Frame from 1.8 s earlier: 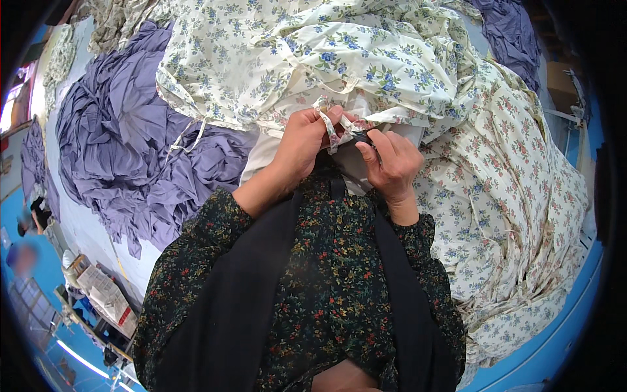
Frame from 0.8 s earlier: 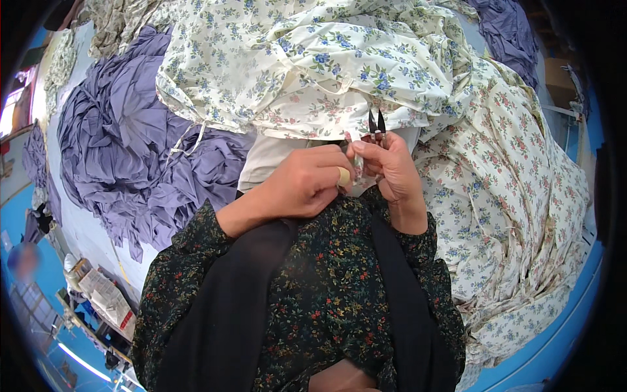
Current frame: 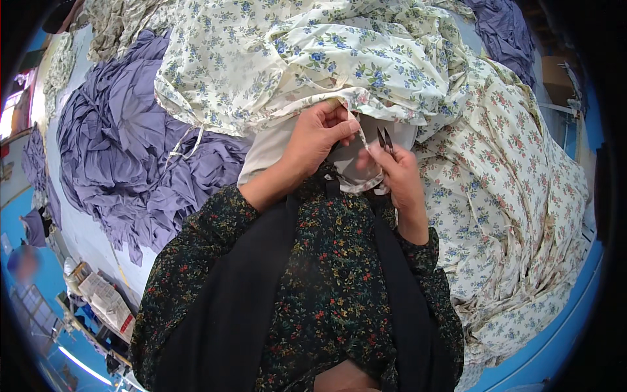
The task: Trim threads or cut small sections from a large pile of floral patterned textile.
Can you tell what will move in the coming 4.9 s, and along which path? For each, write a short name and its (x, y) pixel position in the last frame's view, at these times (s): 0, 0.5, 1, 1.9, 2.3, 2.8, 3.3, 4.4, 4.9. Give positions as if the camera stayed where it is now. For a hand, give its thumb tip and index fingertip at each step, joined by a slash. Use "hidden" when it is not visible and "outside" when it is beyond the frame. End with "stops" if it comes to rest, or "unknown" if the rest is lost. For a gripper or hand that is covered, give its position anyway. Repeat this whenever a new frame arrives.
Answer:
black thread snips: (386, 144) (398, 115) (372, 139) (389, 149) (383, 148) (414, 125) (384, 149) (395, 148) (403, 151)
white floral sheet with ties: (318, 65) (315, 67) (314, 67) (315, 52) (317, 56) stops
left hand: (356, 122)/(353, 118) (356, 135)/(352, 136) (355, 137)/(351, 138) (335, 81)/(341, 82) (361, 132)/(356, 132) (358, 133)/(355, 136) (361, 134)/(361, 135) (351, 112)/(353, 115) (350, 107)/(353, 95)
right hand: (372, 152)/(360, 160) (377, 125)/(374, 126) (368, 137)/(368, 134) (374, 152)/(366, 150) (370, 150)/(364, 148) (408, 137)/(395, 133) (375, 143)/(376, 141) (380, 149)/(376, 147) (389, 155)/(381, 146)

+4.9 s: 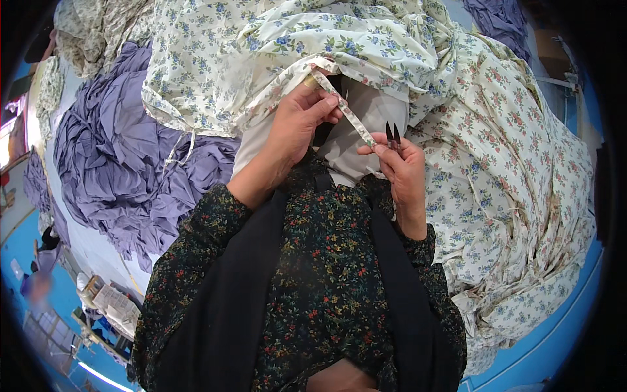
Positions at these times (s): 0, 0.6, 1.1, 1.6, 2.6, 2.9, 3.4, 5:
black thread snips: (394, 139) (407, 164) (419, 196) (416, 140) (392, 124) (378, 141) (387, 139) (488, 106)
white floral sheet with ties: (296, 48) (299, 49) (307, 50) (305, 49) (299, 51) (300, 52) (300, 52) (230, 37)
left hand: (333, 99)/(335, 85) (346, 105)/(356, 111) (332, 85)/(349, 89) (332, 89)/(347, 86) (349, 121)/(349, 124) (337, 109)/(340, 115) (334, 105)/(337, 110) (282, 140)/(271, 101)
right hand: (379, 145)/(371, 136) (393, 152)/(393, 138) (430, 189)/(430, 169) (400, 127)/(399, 115) (376, 129)/(374, 127) (364, 146)/(361, 141) (375, 149)/(370, 141) (457, 89)/(459, 86)

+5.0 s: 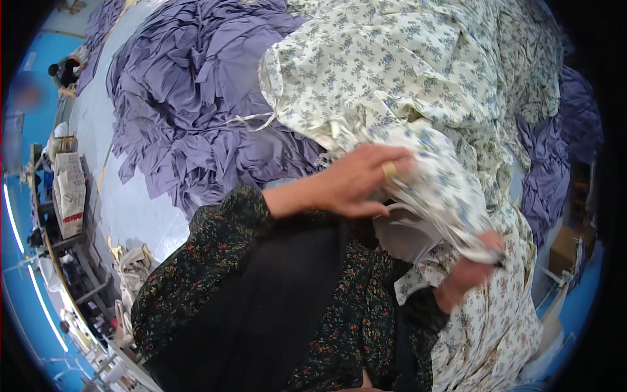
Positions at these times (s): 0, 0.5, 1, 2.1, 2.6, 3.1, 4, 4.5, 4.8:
black thread snips: (498, 262) hidden hidden (494, 265) (438, 230) (438, 226) (433, 246) (428, 225) (430, 228)
white floral sheet with ties: (402, 103) (435, 143) (455, 173) (417, 158) (424, 169) (422, 167) stops
left hand: (385, 201)/(406, 176) (291, 114)/(289, 113) (329, 84)/(334, 82) (217, 102)/(221, 94) (413, 210)/(406, 220) (413, 210)/(410, 214) stops

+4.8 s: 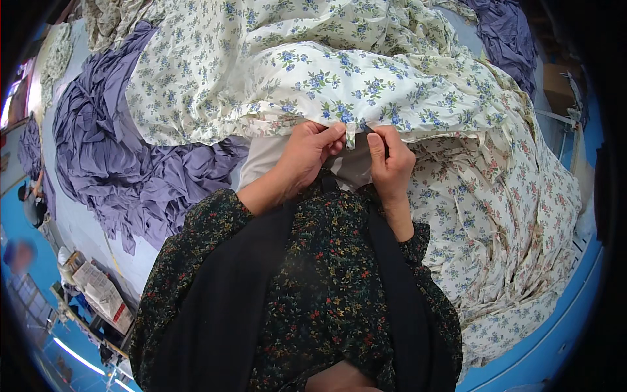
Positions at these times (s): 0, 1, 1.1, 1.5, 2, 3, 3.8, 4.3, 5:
black thread snips: (374, 135) (372, 137) (373, 138) (381, 133) (365, 135) (373, 140) (379, 136) (386, 140) (376, 140)
left hand: (342, 126)/(345, 134) (341, 124)/(344, 135) (341, 124)/(343, 136) (341, 124)/(344, 136) (341, 123)/(346, 137) (345, 135)/(345, 143) (348, 137)/(349, 148) (350, 137)/(354, 148) (348, 136)/(353, 142)
right hand: (373, 133)/(375, 133) (369, 134)/(373, 132) (369, 134)/(374, 132) (378, 132)/(380, 130) (363, 133)/(368, 131) (358, 139)/(357, 138) (366, 144)/(367, 151) (374, 141)/(374, 144) (367, 143)/(363, 142)

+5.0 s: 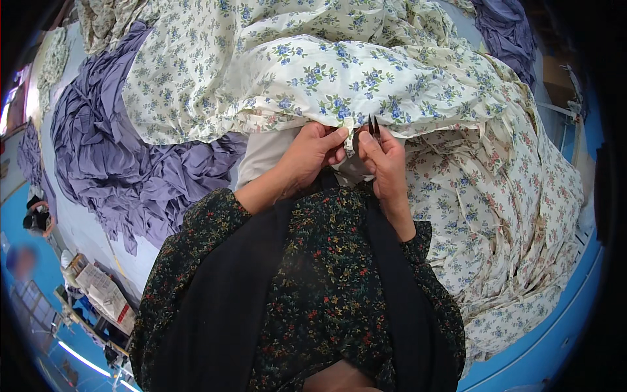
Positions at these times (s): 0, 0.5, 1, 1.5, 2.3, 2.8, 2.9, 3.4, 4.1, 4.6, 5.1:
black thread snips: (374, 131) (381, 135) (387, 148) (379, 147) (359, 117) (369, 120) (360, 129) (387, 124) (379, 126) (364, 127) (363, 121)
white floral sheet with ties: (313, 72) (312, 72) (312, 72) (311, 73) (304, 67) stops
left hand: (346, 128)/(351, 135) (346, 131)/(350, 140) (343, 127)/(341, 137) (335, 135)/(337, 127) (332, 111)/(338, 107) (330, 111)/(337, 108) (329, 111)/(335, 108) (334, 115)/(338, 108) (334, 113)/(338, 106) (335, 114)/(339, 107) (335, 117)/(342, 111)
right hand: (365, 135)/(361, 134) (366, 135)/(363, 138) (369, 155)/(367, 152) (365, 156)/(362, 140) (354, 122)/(364, 104) (355, 126)/(362, 110) (351, 127)/(355, 112) (369, 117)/(371, 111) (369, 123)/(378, 115) (360, 128)/(370, 120) (360, 125)/(371, 117)

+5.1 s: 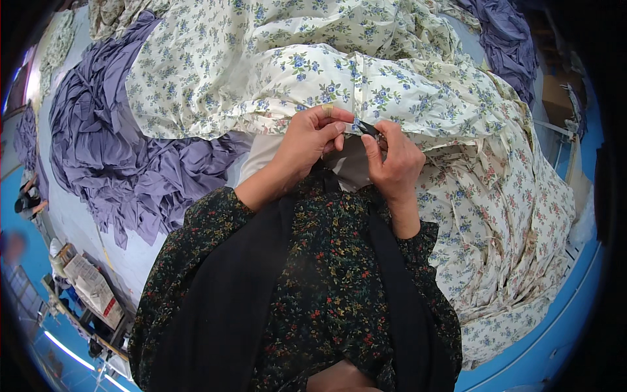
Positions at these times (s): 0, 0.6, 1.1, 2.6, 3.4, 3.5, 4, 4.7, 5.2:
right hand: (368, 135)/(380, 128) (368, 133)/(379, 126) (370, 134)/(381, 126) (371, 130)/(375, 126) (372, 136)/(380, 123) (371, 136)/(379, 122) (365, 137)/(372, 121) (368, 135)/(379, 118) (371, 131)/(382, 116)

